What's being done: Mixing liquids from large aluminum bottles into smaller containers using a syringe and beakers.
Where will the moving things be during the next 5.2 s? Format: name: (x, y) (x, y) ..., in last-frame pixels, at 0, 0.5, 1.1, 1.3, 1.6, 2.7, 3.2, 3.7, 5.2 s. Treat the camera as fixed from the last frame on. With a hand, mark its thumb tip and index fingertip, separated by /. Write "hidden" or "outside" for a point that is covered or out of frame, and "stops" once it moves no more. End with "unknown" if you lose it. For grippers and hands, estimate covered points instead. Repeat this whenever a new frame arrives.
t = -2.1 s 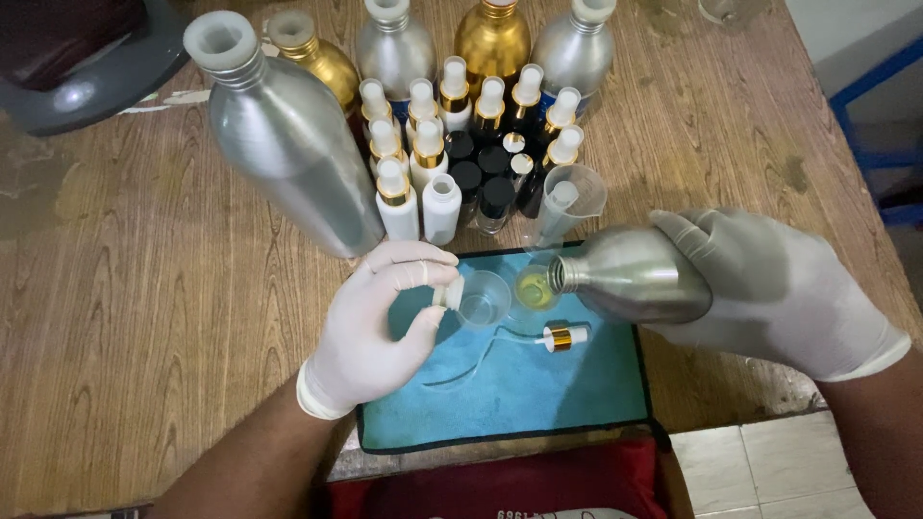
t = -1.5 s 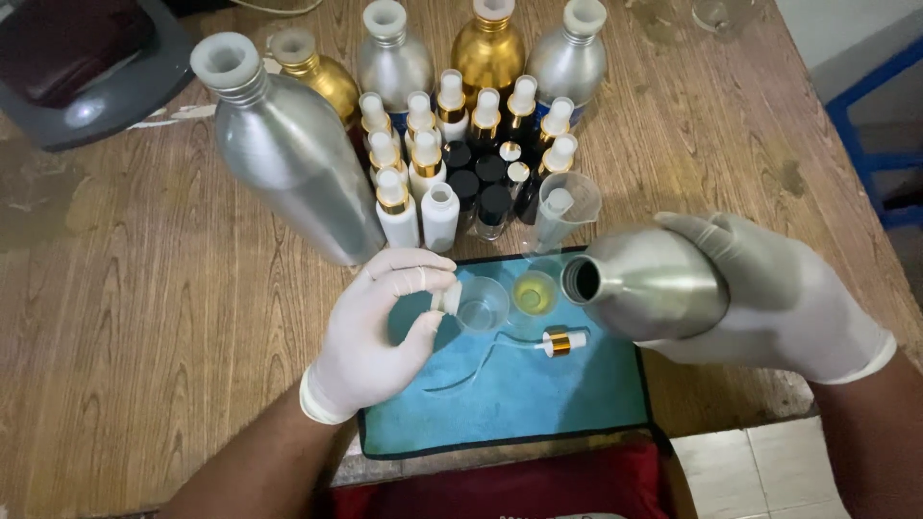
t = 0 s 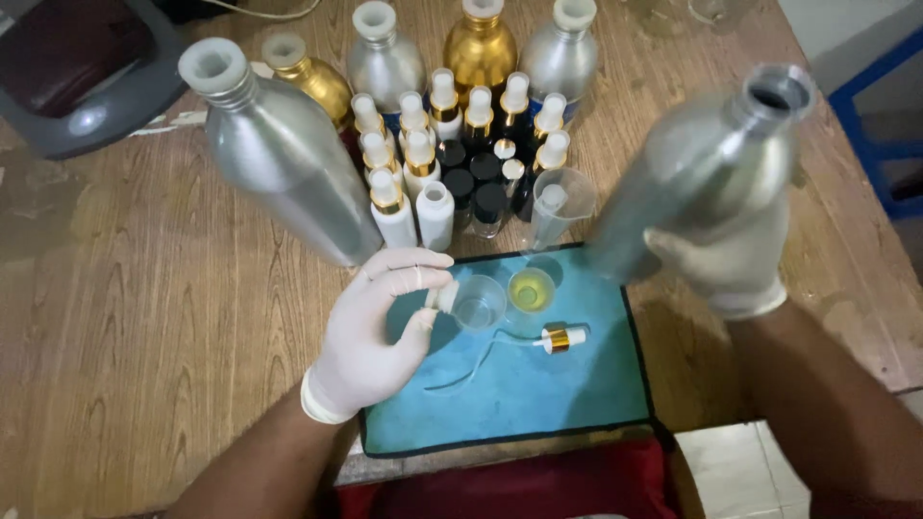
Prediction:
large aluminum bottle: (695, 180) (670, 113) (661, 114) stops
right hand: (649, 240)/(707, 134) (612, 164)/(680, 93) (601, 166)/(663, 105) (600, 172)/(661, 107) (630, 189)/(692, 91) (561, 329)/(559, 271) (535, 323)/(525, 284) (530, 321)/(539, 297) (534, 304)/(524, 263)

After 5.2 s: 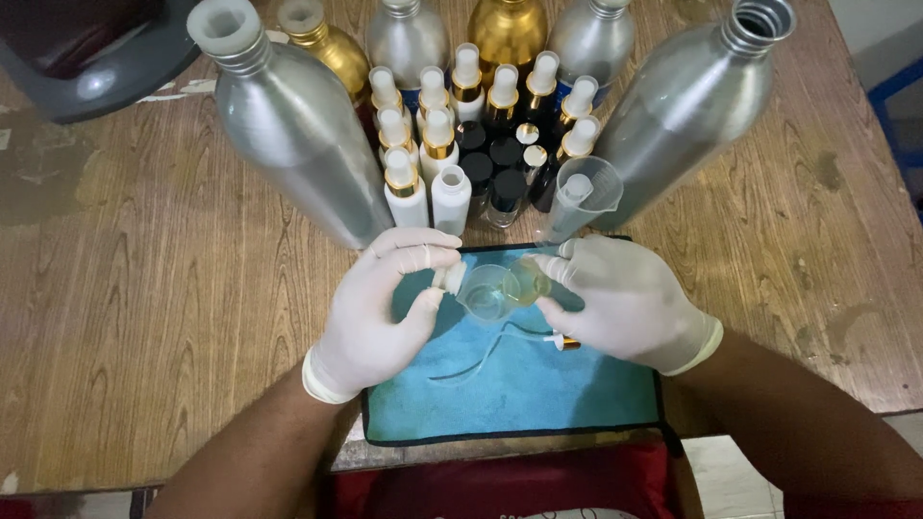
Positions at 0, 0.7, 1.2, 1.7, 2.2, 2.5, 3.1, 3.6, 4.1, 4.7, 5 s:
large aluminum bottle: (687, 115) (687, 115) (687, 115) (687, 115) (687, 115) (687, 115) (687, 115) (687, 115) (687, 115) (679, 152) (702, 136)
small clear measuring cup: (528, 281) (526, 276) (523, 280) (526, 279) (541, 271) (562, 266) (559, 280) (555, 275) (561, 270) stops
left hand: (435, 292)/(449, 260) (436, 291)/(446, 259) (435, 291)/(448, 259) (434, 292)/(447, 260) (435, 291)/(445, 259) (436, 289)/(445, 257) (437, 291)/(447, 259) (436, 292)/(448, 259) (441, 289)/(448, 253) (818, 49)/outside (817, 29)/outside
right hand: (542, 302)/(534, 259) (543, 299)/(529, 252) (549, 295)/(519, 258) (547, 296)/(521, 257) (537, 296)/(532, 257) (544, 289)/(543, 261) (537, 303)/(536, 267) (547, 309)/(542, 262) (645, 273)/(660, 267) (692, 117)/(742, 52) (666, 109)/(730, 65)

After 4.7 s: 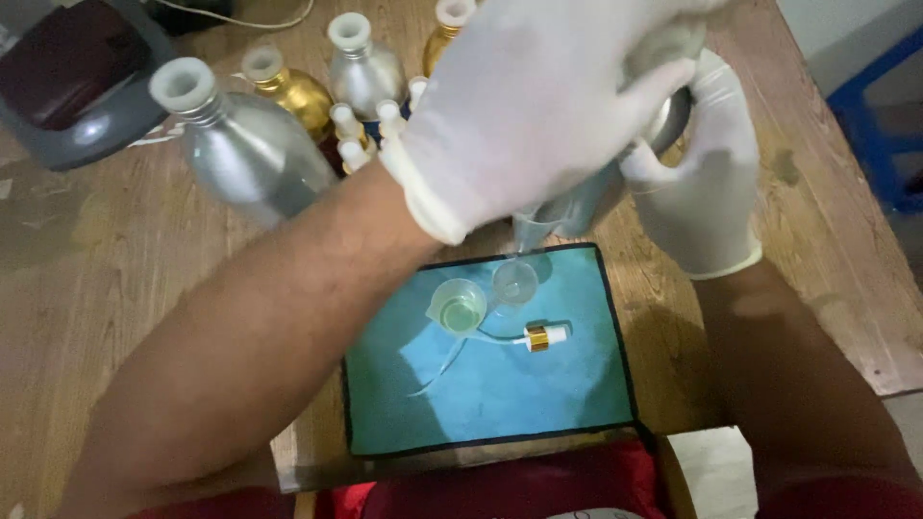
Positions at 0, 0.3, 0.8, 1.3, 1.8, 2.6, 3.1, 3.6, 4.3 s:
large aluminum bottle: (613, 166) (624, 151) (625, 142) (607, 175) (604, 174) (610, 166) (614, 160) (619, 141) (610, 130)
white plastic bottle stopper: hidden hidden hidden (679, 31) (677, 35) (675, 24) (670, 23) (664, 29) (650, 40)
left hand: (682, 76)/outside (701, 52)/(658, 27) (682, 26)/(633, 16) (673, 66)/(690, 21) (672, 87)/(690, 26) (707, 37)/(651, 14) (714, 46)/(648, 78) (691, 46)/(668, 42) (521, 300)/(533, 259)
right hand: (620, 133)/(655, 72) (589, 129)/(636, 87) (601, 134)/(666, 50) (594, 140)/(662, 50) (601, 132)/(658, 45) (599, 130)/(662, 43) (598, 130)/(648, 62) (603, 135)/(656, 52) (593, 139)/(658, 50)

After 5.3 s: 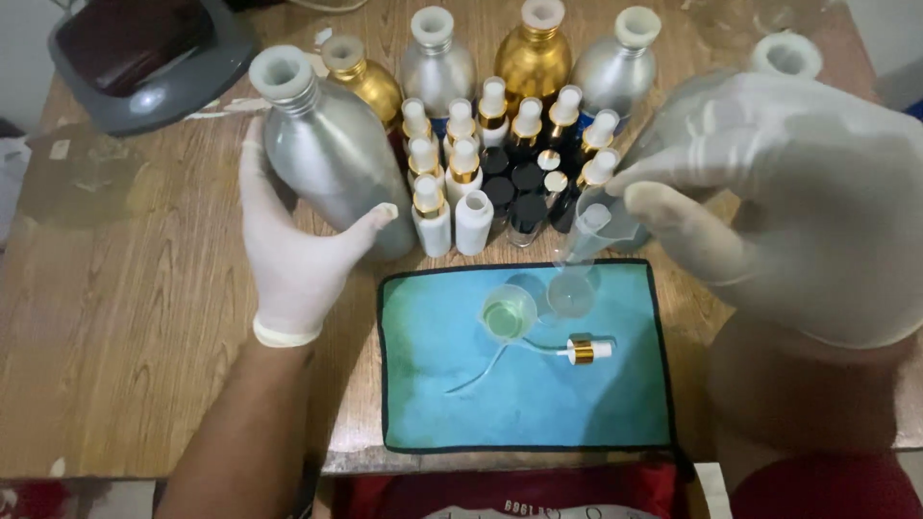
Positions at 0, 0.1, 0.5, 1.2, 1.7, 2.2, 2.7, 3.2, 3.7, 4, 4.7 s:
large aluminum bottle: (336, 161) (342, 165) (332, 166) (369, 279) (408, 302) (424, 305) (416, 304) stops
white plastic bottle stopper: (280, 72) (280, 72) (268, 83) (325, 244) (392, 271) (409, 273) (386, 271) (384, 264) (383, 267) (382, 271) (370, 253)
left hand: (390, 211)/(262, 118) (386, 212)/(276, 129) (383, 216)/(324, 154) (385, 358)/(381, 231) (403, 376)/(417, 261) (365, 305)/(421, 235) (381, 339)/(397, 220) (342, 315)/(385, 224) (331, 302)/(397, 236) (336, 326)/(409, 232) (345, 310)/(387, 213)
right hand: (614, 201)/(622, 195) (608, 195)/(616, 186) (580, 223)/(586, 188) (481, 336)/(451, 177) (431, 371)/(392, 216) (428, 369)/(376, 237) (425, 374)/(393, 238) (425, 369)/(392, 225) (421, 370)/(379, 210) (417, 367)/(387, 216) (420, 364)/(376, 216)

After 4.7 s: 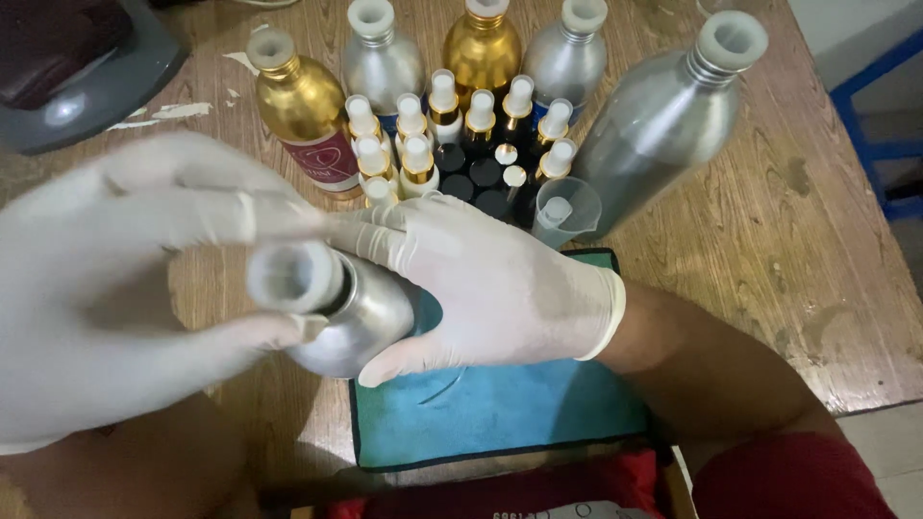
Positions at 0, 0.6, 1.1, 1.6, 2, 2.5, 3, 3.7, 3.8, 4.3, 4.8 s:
large aluminum bottle: (358, 317) (350, 314) (341, 309) (349, 302) stops
white plastic bottle stopper: (294, 275) hidden hidden (585, 297) (581, 300) (577, 299) (577, 299) hidden hidden hidden hidden
left hand: (280, 336)/(313, 227) (378, 346)/(437, 310) (368, 390)/(300, 158) (324, 389)/(298, 202) (325, 390)/(301, 231) (343, 404)/(298, 220) (347, 418)/(323, 210) (361, 422)/(334, 218) (363, 422)/(331, 217) (364, 415)/(331, 213) (365, 414)/(330, 211)
right hand: (372, 385)/(308, 229) (427, 383)/(365, 238) (661, 361)/(623, 293) (586, 314)/(597, 307) (574, 333)/(585, 300) (556, 335)/(574, 295) (550, 331)/(580, 297) (535, 322)/(529, 291) (535, 323)/(523, 289) (528, 320)/(518, 294) (527, 315)/(517, 292)

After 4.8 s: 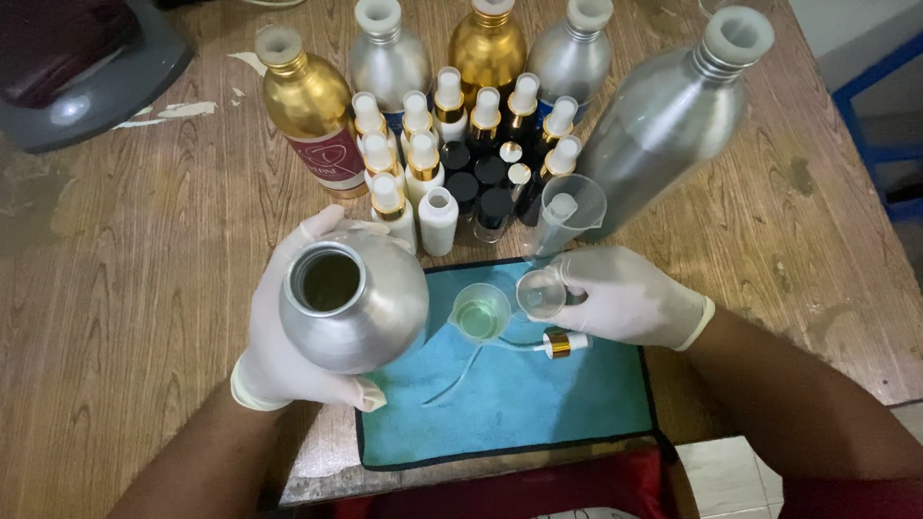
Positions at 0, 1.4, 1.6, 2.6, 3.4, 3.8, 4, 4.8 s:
large aluminum bottle: (356, 300) (379, 298) (400, 294) (446, 304) stops
small clear measuring cup: (541, 293) (554, 283) (558, 281) stops
left hand: (369, 413)/(335, 209) (413, 391)/(355, 203) (432, 374)/(383, 203) (457, 369)/(462, 222) (458, 354)/(467, 228) (448, 354)/(471, 226) (445, 350)/(475, 223) (449, 353)/(480, 221)
right hand: (531, 317)/(520, 294) (540, 308)/(541, 294) (547, 308)/(541, 298) (544, 317)/(526, 280) (543, 320)/(534, 290) (542, 319)/(536, 288) (543, 318)/(536, 290) (541, 318)/(550, 310)

